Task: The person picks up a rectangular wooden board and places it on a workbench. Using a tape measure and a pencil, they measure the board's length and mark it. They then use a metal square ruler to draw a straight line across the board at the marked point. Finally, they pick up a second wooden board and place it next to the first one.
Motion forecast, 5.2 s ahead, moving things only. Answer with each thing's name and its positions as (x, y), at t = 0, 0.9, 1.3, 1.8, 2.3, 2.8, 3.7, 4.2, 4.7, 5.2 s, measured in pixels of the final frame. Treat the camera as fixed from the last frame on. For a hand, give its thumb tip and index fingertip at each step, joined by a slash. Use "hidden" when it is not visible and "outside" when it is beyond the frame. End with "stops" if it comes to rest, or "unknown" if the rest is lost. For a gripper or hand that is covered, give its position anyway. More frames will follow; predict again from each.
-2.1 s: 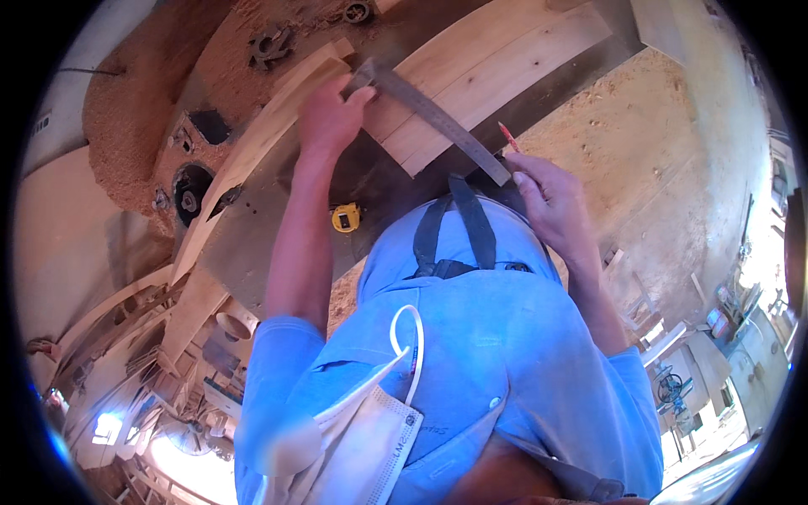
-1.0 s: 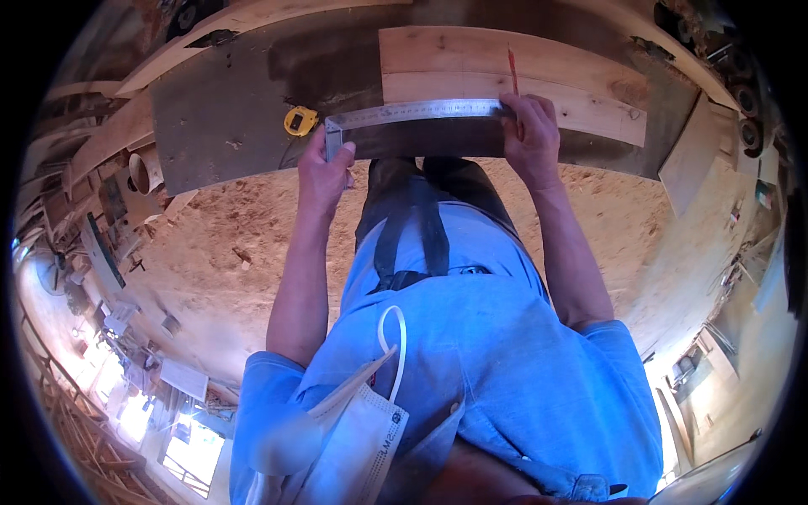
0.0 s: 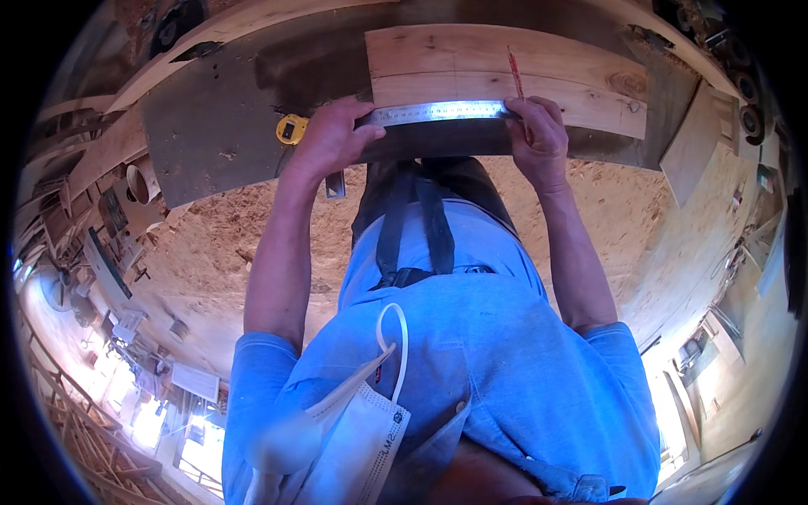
metal try square: (410, 114) (410, 112) (412, 112) (412, 111) (404, 111) (404, 111) (403, 112) (403, 111) (407, 71) (420, 9)
red pencil: (518, 86) (520, 85) (534, 101) (536, 88) (469, 92) (461, 92) (455, 90) (455, 86) (541, 115) (469, 131)
left hand: (380, 132)/(375, 109) (377, 129)/(371, 112) (378, 129)/(370, 114) (378, 128)/(370, 116) (379, 128)/(371, 120) (380, 129)/(371, 120) (380, 129)/(370, 119) (379, 128)/(372, 118) (370, 106)/(361, 84) (423, 71)/(407, 40)
right hand: (514, 121)/(511, 103) (514, 120)/(513, 105) (520, 124)/(523, 104) (515, 85)/(513, 80) (443, 91)/(442, 91) (439, 93)/(437, 94) (432, 93)/(431, 90) (435, 87)/(433, 86) (521, 105)/(521, 91) (459, 148)/(452, 120)

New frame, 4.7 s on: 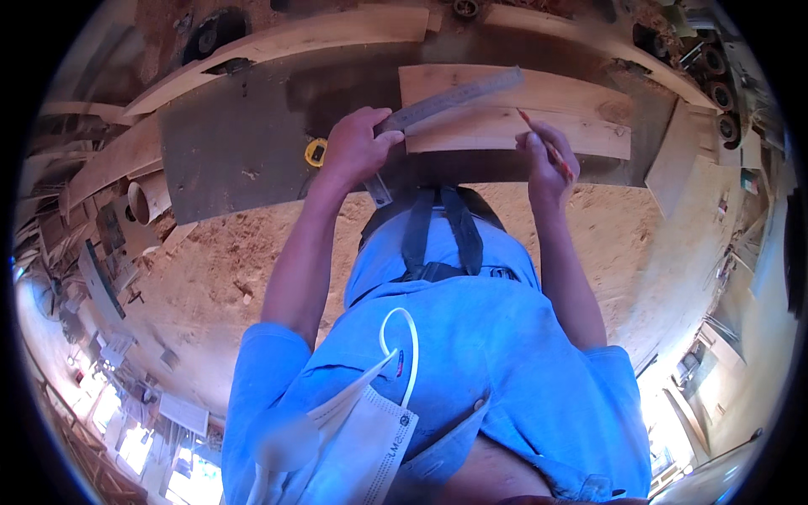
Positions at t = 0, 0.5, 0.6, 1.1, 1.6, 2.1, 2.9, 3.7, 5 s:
metal try square: (432, 105) (451, 51) (456, 51) (590, 122) (453, 73) (439, 103) (437, 113) (435, 114) (439, 141)
red pencil: (545, 143) (491, 156) (500, 155) (618, 129) hidden hidden hidden hidden (419, 97)
left hand: (399, 134)/(390, 114) (450, 105)/(436, 77) (455, 114)/(440, 88) (581, 172)/(553, 120) (553, 129)/(546, 106) (502, 79)/(499, 56) (489, 64)/(478, 40) (489, 61)/(477, 39) (474, 54)/(471, 43)
right hand: (530, 134)/(529, 123) (481, 171)/(479, 146) (495, 170)/(489, 149) (600, 134)/(597, 116) (518, 31)/(512, 31) (484, 44)/(479, 43) (479, 44)/(475, 47) (477, 44)/(474, 48) (413, 107)/(414, 110)

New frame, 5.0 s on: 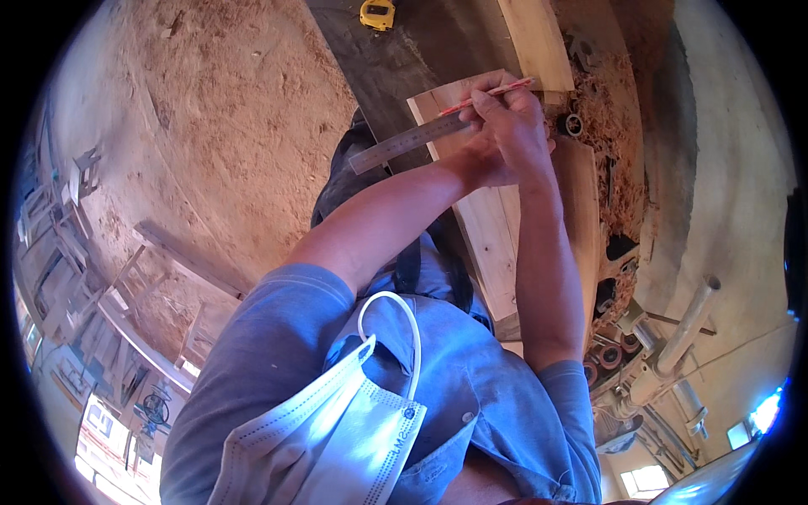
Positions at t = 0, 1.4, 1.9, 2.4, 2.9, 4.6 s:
metal try square: (429, 131) (483, 112) (457, 120) (426, 135) (554, 213) (544, 309)
red pencil: (487, 95) hidden (580, 218) (541, 293) hidden (510, 320)
left hand: (539, 140)/(547, 136) (535, 152)/(547, 142) (537, 156)/(549, 139) (513, 113)/(526, 102) (608, 190)/(619, 194) (509, 203)/(534, 194)
right hand: (474, 91)/(470, 93) (415, 118)/(416, 112) (580, 215)/(582, 206) (545, 292)/(547, 287) (489, 271)/(492, 252) (505, 308)/(510, 302)

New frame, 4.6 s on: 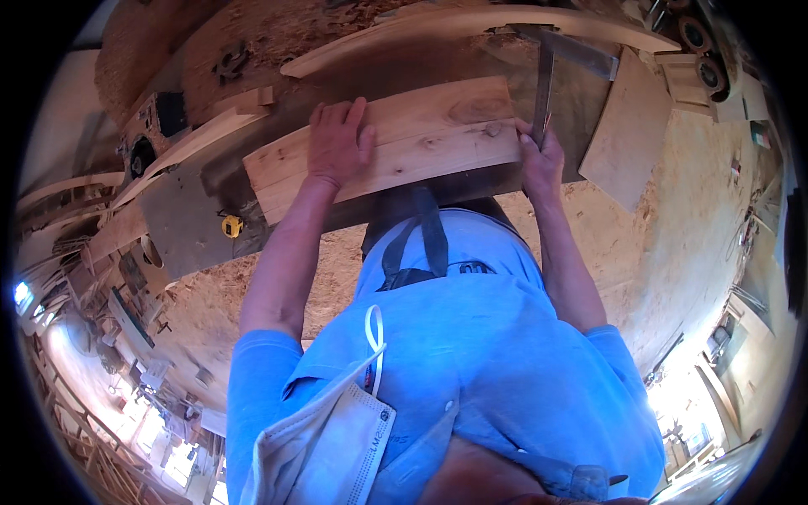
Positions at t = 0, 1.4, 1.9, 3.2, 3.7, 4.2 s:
metal try square: (544, 78) (436, 165) (412, 157) (418, 159) (419, 158) (445, 151)
red pencil: (545, 131) (476, 157) (540, 143) (543, 142) (544, 137) (520, 187)
left hand: (370, 130)/(363, 101) (379, 188)/(378, 174) (345, 195)/(346, 187) (358, 193)/(346, 181) (356, 195)/(342, 182) (388, 145)/(387, 132)
right hand: (524, 135)/(522, 123) (493, 173)/(488, 147) (531, 143)/(525, 127) (526, 128)/(523, 138) (521, 127)/(520, 132) (519, 185)/(514, 176)

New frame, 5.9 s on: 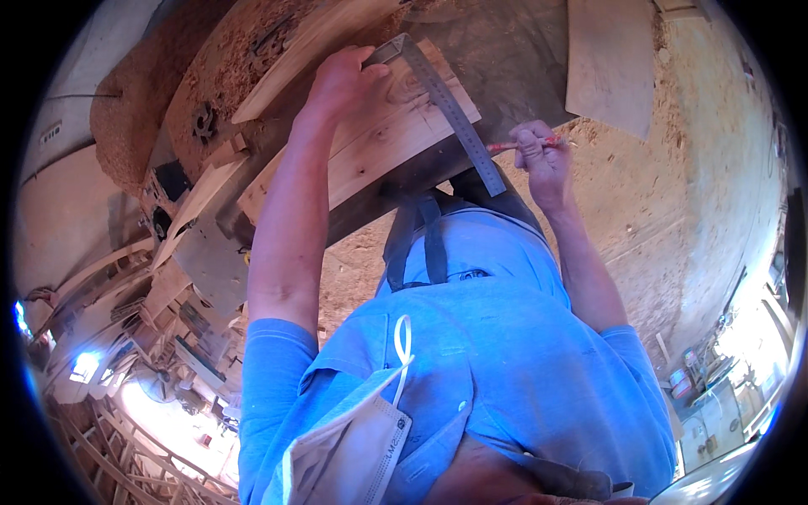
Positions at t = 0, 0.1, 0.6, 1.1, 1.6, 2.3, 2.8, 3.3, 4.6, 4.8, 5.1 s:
metal try square: (442, 98) (441, 98) (444, 101) (447, 99) (302, 178) (223, 235) stops
red pencil: (525, 145) (521, 138) (449, 62) (519, 192) (459, 199) (384, 224) (390, 233) hidden (363, 160) (365, 172) (380, 164)
left hand: (384, 69)/(368, 49) (387, 71)/(369, 49) (386, 71)/(370, 51) (386, 67)/(371, 49) (260, 200)/(255, 191) (241, 265)/(237, 271) (157, 314)/(154, 301) outside (289, 177)/(271, 166) (293, 169)/(277, 158) (293, 172)/(278, 160)
right hand: (519, 133)/(509, 140) (511, 135)/(504, 132) (447, 71)/(438, 53) (513, 195)/(511, 182) (463, 221)/(464, 200) (394, 250)/(393, 231) (403, 262)/(403, 241) (504, 261)/(504, 244) (357, 170)/(357, 153) (353, 173)/(353, 160) (364, 163)/(365, 152)

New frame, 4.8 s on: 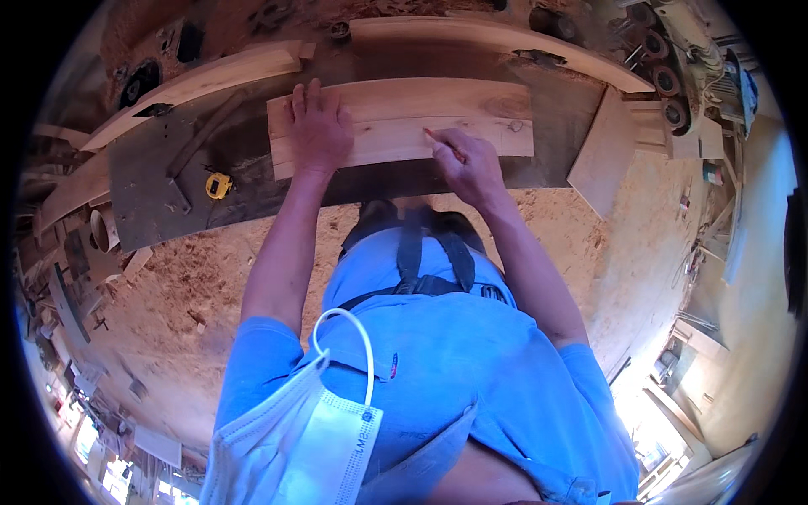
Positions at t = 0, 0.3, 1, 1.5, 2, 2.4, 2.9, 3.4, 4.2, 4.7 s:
red pencil: (446, 145) (467, 145) (551, 164) (558, 173) hidden hidden hidden (524, 214) (526, 210) (527, 207)
pale wooden board with small knots: (404, 139) (404, 139) (404, 139) (404, 139) (400, 142) (410, 161) (410, 166) (407, 174) (414, 167) (410, 162)
left hand: (344, 109)/(335, 90) (345, 111)/(337, 91) (278, 123)/(253, 120) (264, 134)/(256, 126) (274, 138)/(275, 130) (274, 168)/(267, 155) (283, 190)/(267, 178) (284, 199)/(269, 178) (279, 161)/(247, 156) (277, 184)/(250, 170)
right hand: (439, 139)/(437, 130) (457, 136)/(453, 129) (553, 167)/(549, 161) (549, 160)/(539, 152) (521, 146)/(519, 139) (525, 172)/(523, 158) (525, 187)/(523, 177) (524, 192)/(520, 184) (528, 168)/(527, 174) (533, 182)/(526, 169)

